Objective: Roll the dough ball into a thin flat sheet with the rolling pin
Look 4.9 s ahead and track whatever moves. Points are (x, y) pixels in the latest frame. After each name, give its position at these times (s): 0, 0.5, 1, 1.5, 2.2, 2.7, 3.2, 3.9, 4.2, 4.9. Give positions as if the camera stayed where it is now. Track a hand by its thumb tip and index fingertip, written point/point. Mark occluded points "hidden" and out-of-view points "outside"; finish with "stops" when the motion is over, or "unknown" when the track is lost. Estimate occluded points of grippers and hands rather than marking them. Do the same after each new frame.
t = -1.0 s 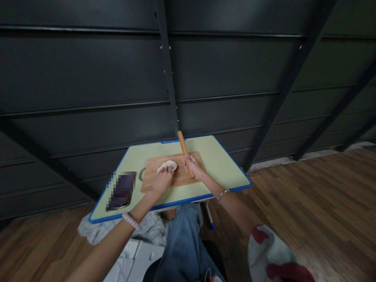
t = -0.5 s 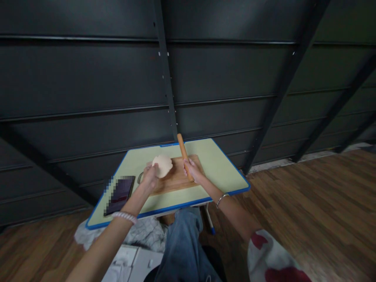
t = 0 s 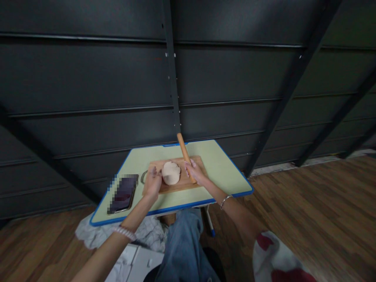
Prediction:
wooden rolling pin: (187, 158) (173, 173) (173, 178) (172, 169) (173, 169) (170, 176) (172, 175) (174, 166) (173, 164) (173, 167)
left hand: (161, 172)/(160, 166) (162, 167)/(166, 164) (169, 184)/(161, 173) (166, 160)/(164, 160) (165, 163)/(163, 158) (164, 174)/(162, 166) (167, 171)/(164, 164) (170, 158)/(168, 160) (169, 157)/(169, 161) (170, 161)/(171, 164)
right hand: (184, 162)/(186, 165) (179, 176)/(178, 169) (182, 175)/(180, 168) (177, 157)/(177, 156) (181, 160)/(181, 157) (181, 182)/(183, 171) (181, 176)/(184, 167) (180, 154)/(182, 157) (180, 150)/(184, 152) (180, 161)/(183, 161)

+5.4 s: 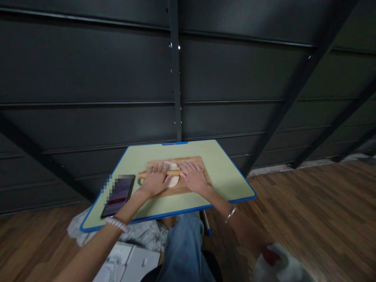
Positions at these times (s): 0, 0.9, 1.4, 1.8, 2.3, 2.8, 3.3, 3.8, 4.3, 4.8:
wooden rolling pin: (171, 173) (167, 163) (166, 161) (169, 165) (170, 170) (175, 173) (178, 165) (175, 169) (171, 176) (168, 177)
left hand: (170, 175)/(167, 164) (160, 154)/(157, 154) (161, 152)/(158, 151) (163, 160)/(161, 157) (170, 173)/(164, 164) (172, 166)/(171, 159) (180, 153)/(178, 148) (172, 163)/(171, 157) (171, 185)/(166, 172) (168, 189)/(161, 176)
right hand: (181, 173)/(180, 166) (169, 152)/(171, 154) (168, 150)/(170, 150) (174, 157)/(174, 154) (182, 175)/(181, 165) (181, 181)/(184, 168) (186, 162)/(184, 162) (183, 171)/(184, 163) (184, 178)/(182, 169) (172, 170)/(170, 164)

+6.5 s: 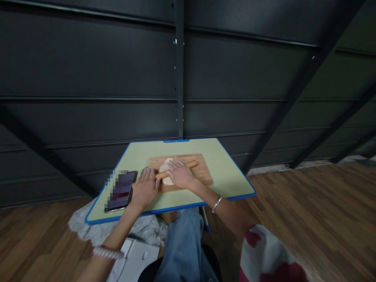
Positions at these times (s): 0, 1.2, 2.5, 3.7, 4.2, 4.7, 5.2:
wooden rolling pin: (165, 174) (169, 167) (169, 175) (171, 185) (176, 180) (177, 176) (179, 175)
left hand: (159, 178)/(153, 170) (166, 158)/(162, 157) (163, 175)/(163, 168) (168, 180)/(169, 171) (174, 169)/(176, 161) (183, 165)/(184, 158) (186, 163)/(185, 161)
right hand: (168, 172)/(167, 166) (175, 157)/(175, 155) (178, 174)/(176, 167) (184, 191)/(183, 180) (183, 190)/(184, 176) (183, 190)/(183, 175) (186, 188)/(185, 174)

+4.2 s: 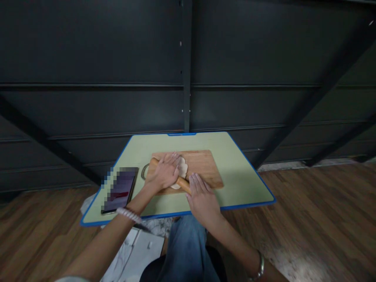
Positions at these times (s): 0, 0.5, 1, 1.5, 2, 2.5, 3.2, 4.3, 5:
wooden rolling pin: (180, 181) (182, 176) (183, 175) (186, 171) (188, 170) (184, 177) (184, 169) (185, 158) (183, 167)
left hand: (178, 168)/(181, 159) (188, 163)/(190, 156) (192, 162)/(191, 159) (198, 158)/(198, 158) (201, 155)/(199, 148) (182, 163)/(183, 155) (186, 157)/(186, 150) (185, 146)/(182, 148) (178, 155)/(173, 154)
right hand: (188, 194)/(189, 177) (187, 193)/(188, 176) (191, 192)/(190, 175) (194, 189)/(193, 174) (196, 187)/(196, 174) (195, 189)/(194, 175) (192, 167)/(196, 161) (193, 151)/(193, 150) (190, 162)/(191, 158)

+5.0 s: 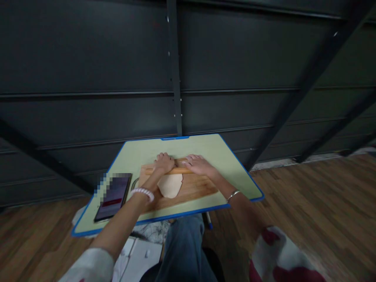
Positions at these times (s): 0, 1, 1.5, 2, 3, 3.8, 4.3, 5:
wooden rolling pin: (176, 170) (167, 184) (159, 185) (156, 186) (162, 186) (153, 189) (160, 188) (166, 182)
left hand: (171, 159)/(167, 157) (164, 207)/(162, 204) (156, 206)/(150, 217) (152, 211)/(145, 217) (175, 215)/(177, 217) (159, 221)/(161, 220) (146, 220)/(155, 199) (161, 181)/(158, 172)
right hand: (183, 164)/(184, 161) (163, 178)/(156, 174) (142, 180)/(139, 177) (134, 181)/(138, 176) (150, 183)/(141, 182) (126, 187)/(131, 182) (174, 187)/(173, 184) (171, 185)/(173, 172)

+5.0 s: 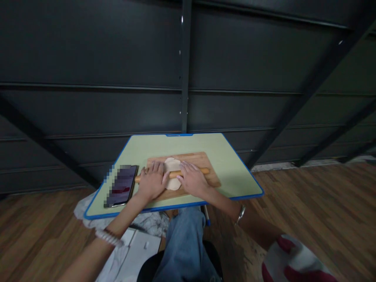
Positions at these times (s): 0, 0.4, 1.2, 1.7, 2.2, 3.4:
wooden rolling pin: (173, 175) (172, 164) (174, 168) (173, 186) (173, 181) (173, 159)
left hand: (168, 173)/(165, 165) (172, 152)/(171, 149) (167, 163)/(165, 157) (168, 192)/(162, 182) (169, 181)/(165, 171) (175, 146)/(172, 151)
right hand: (178, 177)/(179, 165) (175, 155)/(175, 151) (179, 165)/(176, 162) (182, 191)/(184, 178) (179, 185)/(183, 168) (179, 147)/(182, 149)

